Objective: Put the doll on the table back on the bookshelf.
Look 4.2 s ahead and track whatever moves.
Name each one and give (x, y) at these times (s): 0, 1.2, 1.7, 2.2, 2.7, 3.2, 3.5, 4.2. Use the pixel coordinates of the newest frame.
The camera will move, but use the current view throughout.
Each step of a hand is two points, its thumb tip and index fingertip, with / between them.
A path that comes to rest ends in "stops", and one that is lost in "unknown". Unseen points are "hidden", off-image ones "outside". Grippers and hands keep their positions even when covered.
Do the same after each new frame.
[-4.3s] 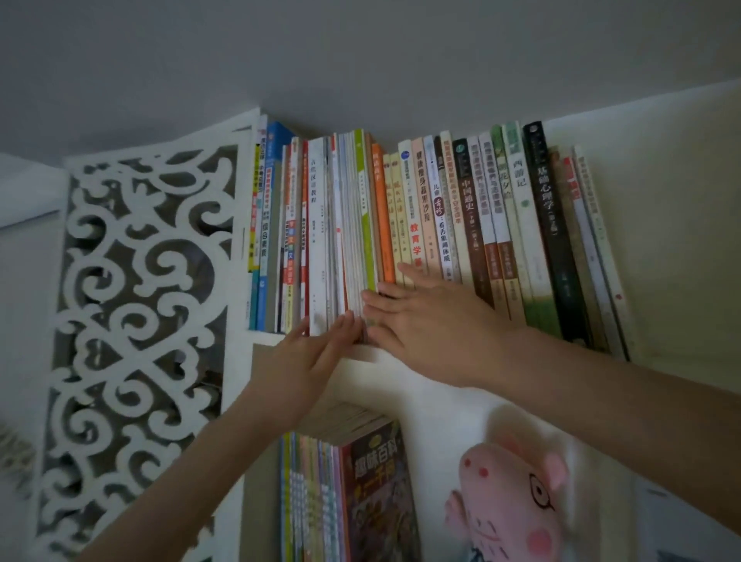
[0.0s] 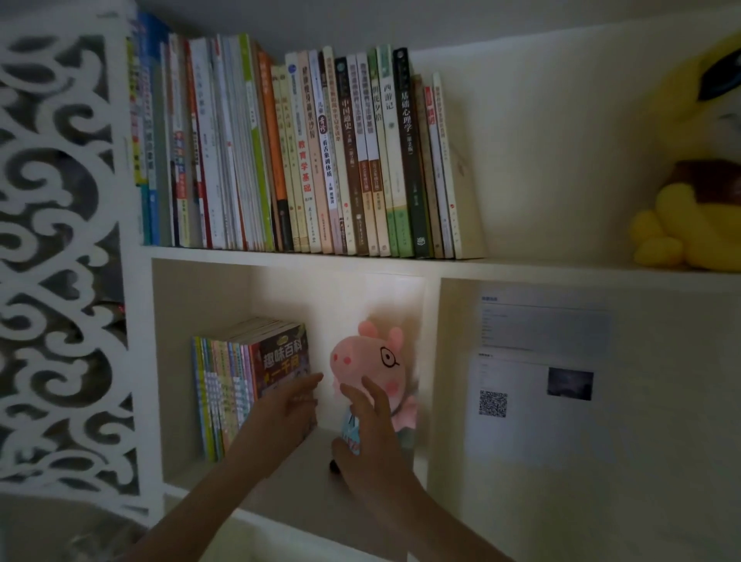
pink pig plush doll in a blue shirt: (373, 400) (318, 398) (320, 397) (322, 398) (360, 414) (360, 414) hidden hidden
left hand: (308, 402)/(321, 370) (296, 401)/(317, 352) (306, 404)/(311, 353) (307, 347)/(308, 311) (497, 276)/(514, 196) outside outside outside

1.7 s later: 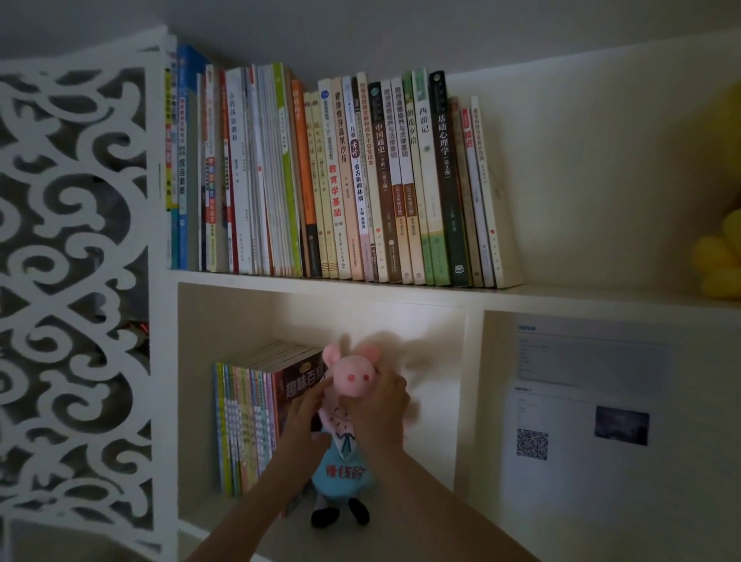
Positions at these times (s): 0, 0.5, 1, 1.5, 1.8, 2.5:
pink pig plush doll in a blue shirt: (344, 431) (350, 438) (397, 465) (397, 465) hidden hidden
left hand: (329, 438)/(335, 383) (333, 379)/(334, 339) (579, 321)/(602, 227) outside outside outside

